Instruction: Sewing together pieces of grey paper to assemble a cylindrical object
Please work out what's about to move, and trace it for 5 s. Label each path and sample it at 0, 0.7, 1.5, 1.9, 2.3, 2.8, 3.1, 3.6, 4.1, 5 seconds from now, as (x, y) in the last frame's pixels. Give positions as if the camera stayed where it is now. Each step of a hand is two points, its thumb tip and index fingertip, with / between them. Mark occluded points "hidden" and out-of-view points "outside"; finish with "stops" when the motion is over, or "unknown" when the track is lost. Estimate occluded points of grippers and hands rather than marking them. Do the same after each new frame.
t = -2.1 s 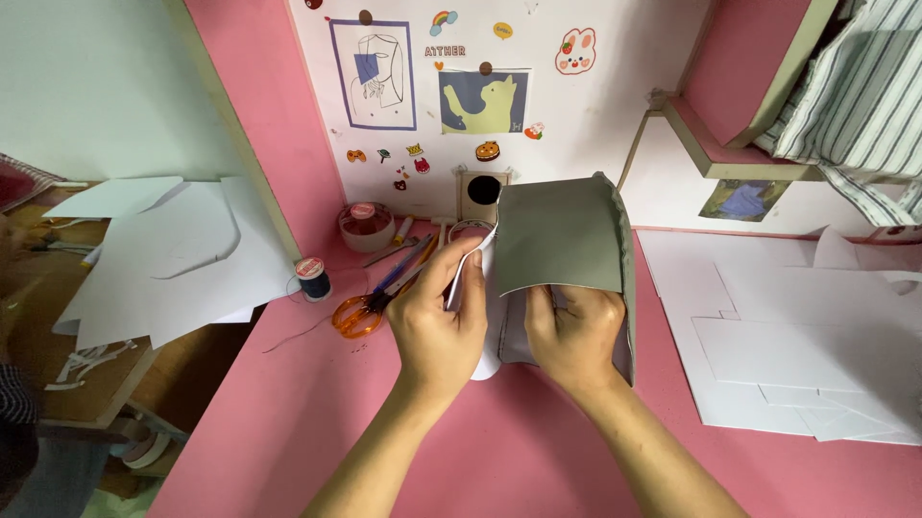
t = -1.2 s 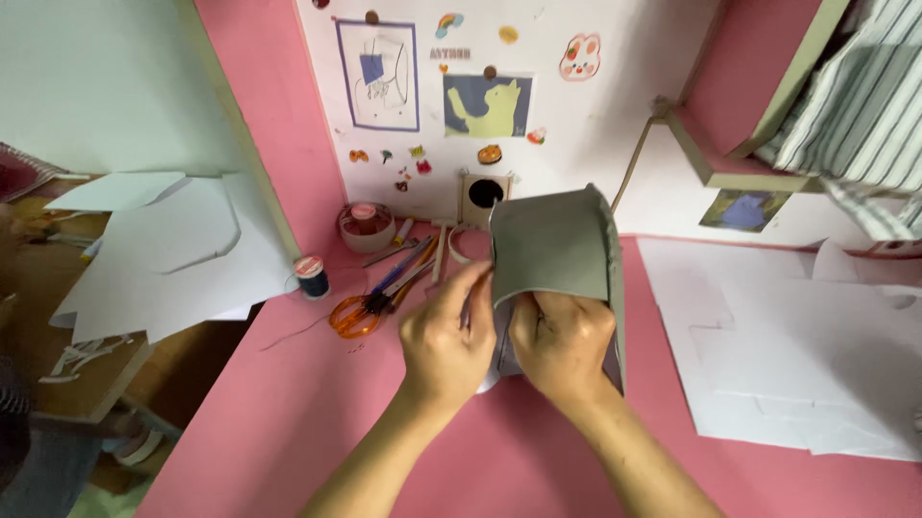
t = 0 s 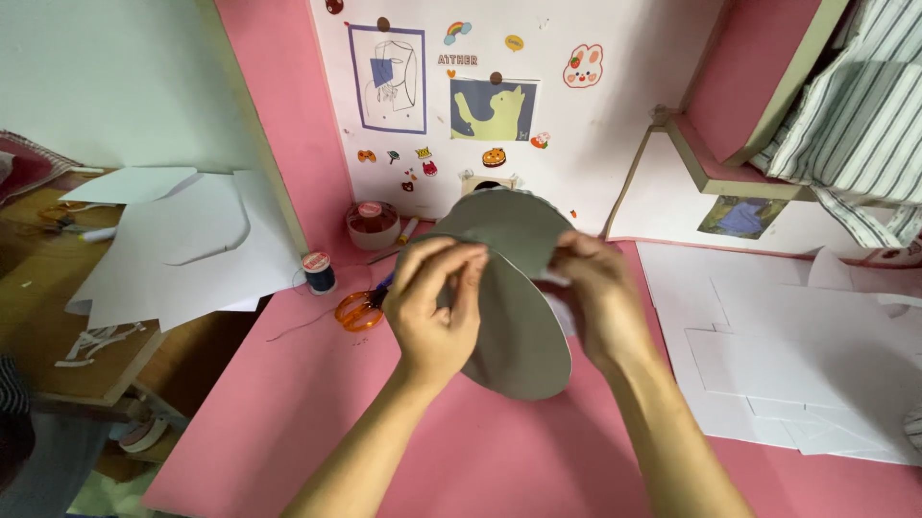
grey paper cylinder with white lining: (507, 291) (546, 284) (532, 295) (523, 289) (561, 244) (514, 318) (494, 308) (568, 321) stops
sewing needle with thread: (487, 252) (512, 167) (550, 255) (504, 239) (539, 243) (437, 339) (418, 331) (473, 355) (474, 351) (502, 371)
left hand: (477, 251)/(483, 246) (500, 172)/(508, 165) (551, 252)/(555, 276) (482, 199)/(492, 253) (519, 222)/(508, 270) (429, 314)/(399, 342) (410, 309)/(381, 339) (476, 340)/(471, 371) (470, 345)/(467, 374) (432, 349)/(449, 372)
right hand: (544, 266)/(546, 257) (572, 225)/(574, 234) (552, 257)/(547, 265) (541, 261)/(548, 270) (586, 244)/(593, 255) (566, 367)/(575, 294) (589, 364)/(548, 303) (614, 408)/(593, 404) (502, 384)/(506, 389) (487, 395)/(491, 362)

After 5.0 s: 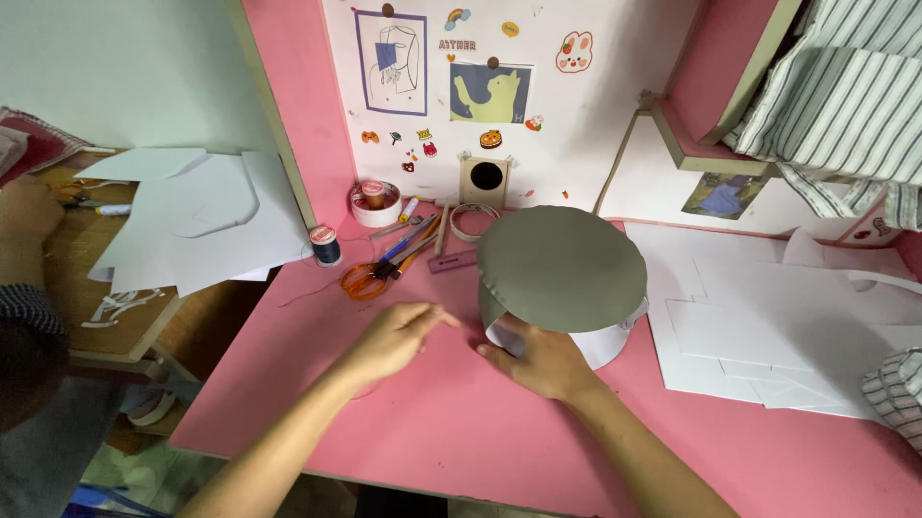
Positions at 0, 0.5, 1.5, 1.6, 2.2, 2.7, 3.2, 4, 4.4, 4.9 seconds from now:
grey paper cylinder with white lining: (562, 282) (569, 279) (569, 279) (579, 274) (562, 251) (513, 214) (499, 241) (514, 241) (515, 240) (503, 234)
sewing needle with thread: (498, 328) (499, 331) (518, 313) (521, 303) (552, 304) (597, 264) (612, 255) (551, 284) (553, 284) (562, 289)
left hand: (435, 307)/(450, 329) (418, 310)/(431, 323) (513, 306)/(540, 285) (499, 295)/(535, 271) (506, 288)/(499, 292) (485, 230)/(492, 252) (504, 277)/(499, 286) (543, 270)/(540, 269) (542, 268)/(540, 268) (494, 288)/(542, 272)
right hand: (485, 348)/(488, 322) (496, 344)/(501, 340) (525, 325)/(509, 328) (538, 316)/(518, 321) (571, 308)/(552, 318) (607, 282)/(582, 283) (613, 273)/(591, 262) (555, 298)/(535, 303) (559, 301)/(533, 301) (566, 296)/(544, 291)

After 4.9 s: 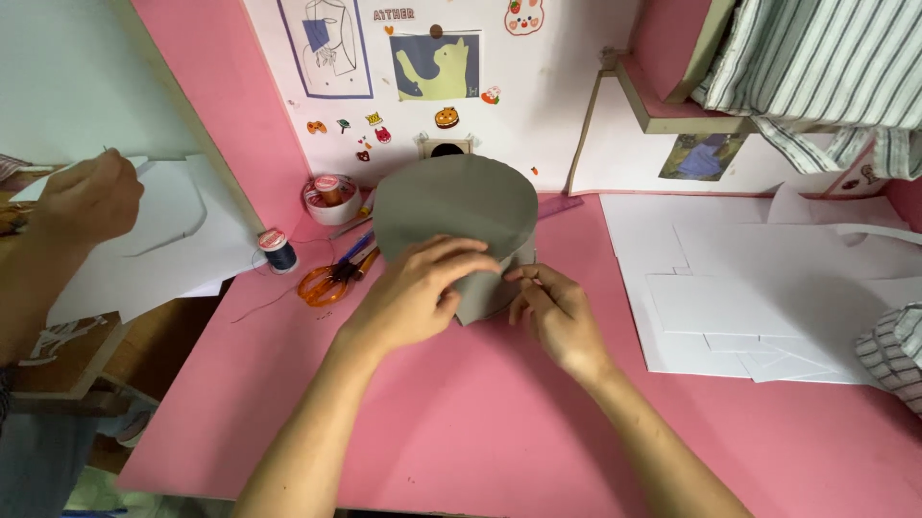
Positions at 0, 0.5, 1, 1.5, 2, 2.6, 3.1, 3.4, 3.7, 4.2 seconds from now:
grey paper cylinder with white lining: (457, 223) (464, 223) (456, 235) (495, 201) (516, 260) (510, 254) (496, 233) stops
sewing needle with thread: (524, 278) (518, 272) (588, 320) (517, 316) (511, 326) hidden hidden hidden hidden hidden
left hand: (445, 286)/(494, 264) (499, 290)/(508, 264) (498, 307)/(499, 253) (472, 221)/(473, 219) (410, 281)/(398, 237) (432, 298)/(417, 315) (434, 297)/(424, 317) stops
right hand: (529, 285)/(505, 281) (528, 294)/(503, 292) (591, 332)/(593, 367) (522, 336)/(498, 350) (500, 334)/(488, 320) (464, 327)/(439, 311) (439, 271)/(435, 266) (439, 277)/(439, 271) stops

